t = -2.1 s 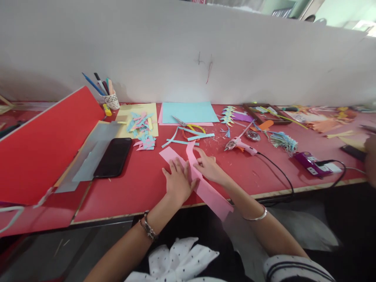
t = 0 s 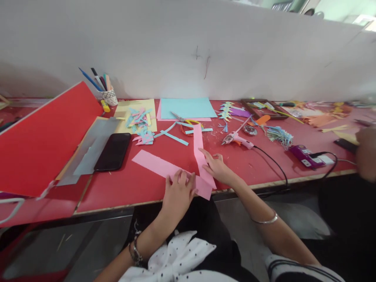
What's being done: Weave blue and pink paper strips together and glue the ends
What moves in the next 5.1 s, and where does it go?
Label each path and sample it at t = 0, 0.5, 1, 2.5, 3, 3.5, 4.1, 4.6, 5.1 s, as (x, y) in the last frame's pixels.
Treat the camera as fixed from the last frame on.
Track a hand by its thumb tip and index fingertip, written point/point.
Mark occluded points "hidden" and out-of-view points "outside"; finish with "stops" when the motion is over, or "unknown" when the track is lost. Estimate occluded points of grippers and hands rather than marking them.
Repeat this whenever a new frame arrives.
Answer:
wide pink paper strip: (172, 172) (162, 173) (157, 174) hidden hidden (82, 137) (75, 149) stops
narrow pink paper strip: (200, 157) (193, 155) (195, 153) (186, 151) (174, 147) (171, 152) (179, 149) (177, 154) (173, 157)
left hand: (191, 187)/(193, 173) (194, 191)/(190, 172) (185, 196)/(189, 175) unknown
right hand: (203, 165)/(197, 150) (196, 165)/(192, 149) (201, 163)/(196, 152) (195, 155)/(188, 154) (188, 150)/(181, 150) (184, 153)/(178, 155) (191, 146)/(187, 151) (179, 153)/(180, 151) (174, 161)/(175, 164)

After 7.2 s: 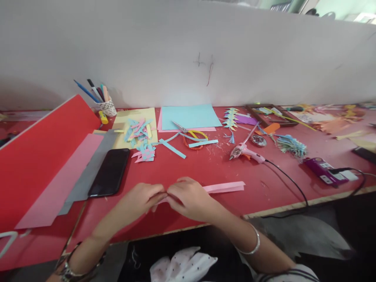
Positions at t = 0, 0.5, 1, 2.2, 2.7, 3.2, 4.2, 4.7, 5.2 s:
narrow pink paper strip: (191, 192) (178, 193) (180, 190) (194, 200) (199, 194) (191, 195) (191, 197) (193, 195) (189, 197)
left hand: (166, 191)/(155, 206) (154, 190)/(143, 204) (140, 185)/(130, 196) (175, 147)/(174, 152) (180, 145)/(180, 151) (181, 140)/(179, 151) (182, 145)/(180, 152) (180, 143)/(179, 150) (184, 146)/(179, 156)
right hand: (170, 197)/(172, 197) (200, 192)/(203, 194) (234, 185)/(239, 189) (176, 155)/(181, 153) (182, 144)/(186, 150) (182, 142)/(185, 149) (184, 143)/(187, 151) (182, 144)/(186, 153) (179, 144)/(186, 152)

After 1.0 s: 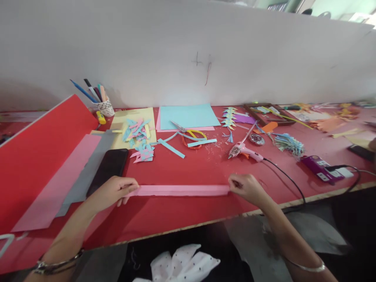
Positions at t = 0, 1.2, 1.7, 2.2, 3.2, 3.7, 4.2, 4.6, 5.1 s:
narrow pink paper strip: (179, 190) (194, 199) (199, 194) (191, 195) (191, 196) (192, 195) (189, 197) (189, 195) (189, 194)
left hand: (140, 186)/(130, 197) (175, 147)/(174, 152) (179, 144)/(179, 151) (180, 140)/(178, 151) (181, 145)/(179, 152) (179, 143)/(178, 150) (183, 146)/(178, 156) (177, 144)/(170, 156) (179, 146)/(172, 157)
right hand: (234, 184)/(238, 188) (175, 155)/(180, 153) (181, 144)/(186, 150) (181, 142)/(185, 149) (183, 143)/(186, 151) (181, 144)/(185, 153) stops

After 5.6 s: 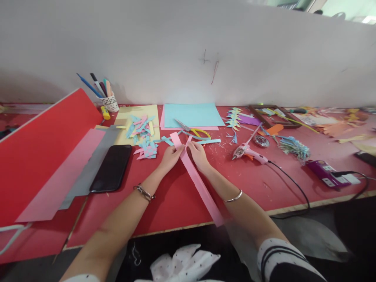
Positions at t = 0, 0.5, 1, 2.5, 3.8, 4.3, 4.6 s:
narrow pink paper strip: (199, 182) (198, 174) (189, 177) (187, 167) (187, 158) (186, 150) (187, 144)

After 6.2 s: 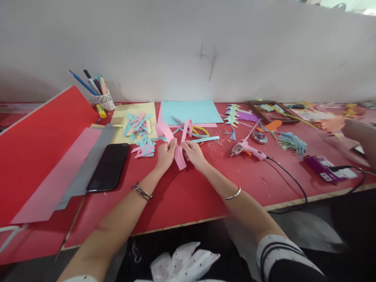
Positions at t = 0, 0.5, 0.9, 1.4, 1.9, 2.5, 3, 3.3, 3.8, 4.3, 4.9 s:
narrow pink paper strip: (186, 128) (185, 127) (190, 127) (192, 127) (189, 127) (187, 127) (187, 128) (193, 127) (207, 120) (176, 144) (180, 160)
narrow pink paper strip: hidden hidden hidden hidden (165, 125) (165, 124) (155, 132) (163, 159) (147, 165) stops
left hand: (177, 140)/(171, 152) (181, 142)/(175, 153) (184, 143)/(178, 154) (180, 141)/(175, 153) (178, 141)/(174, 154) (178, 141)/(176, 154) (158, 151)/(150, 166) (140, 165)/(136, 160) (199, 143)/(202, 142) (174, 133)/(183, 131) (183, 153)/(187, 165)
right hand: (181, 142)/(185, 150) (182, 143)/(187, 150) (185, 140)/(187, 148) (184, 140)/(186, 150) (181, 143)/(186, 152) (184, 145)/(187, 151) (185, 143)/(188, 149) (195, 136)/(194, 140) (221, 125)/(217, 136) (182, 155)/(188, 163) (187, 153)/(188, 156)

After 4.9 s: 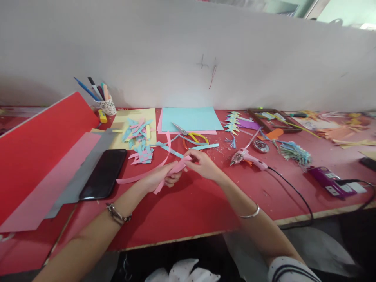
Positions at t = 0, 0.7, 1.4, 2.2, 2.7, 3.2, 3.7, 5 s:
narrow pink paper strip: (176, 168) (179, 171) (175, 168) (177, 165) (176, 164) (177, 164) (178, 162) (173, 150)
left hand: (180, 161)/(184, 174) (177, 173)/(171, 181) (174, 170)/(173, 173) (175, 165)/(177, 169) (174, 164)/(176, 166) (174, 163)/(176, 166) (168, 158)/(169, 163) (151, 148)/(152, 151)
right hand: (184, 162)/(185, 164) (177, 172)/(179, 176) (180, 168)/(181, 173) (179, 167)/(179, 170) (179, 166)/(180, 171) (179, 165)/(180, 170) (181, 166)/(181, 167) (192, 150)/(193, 154)

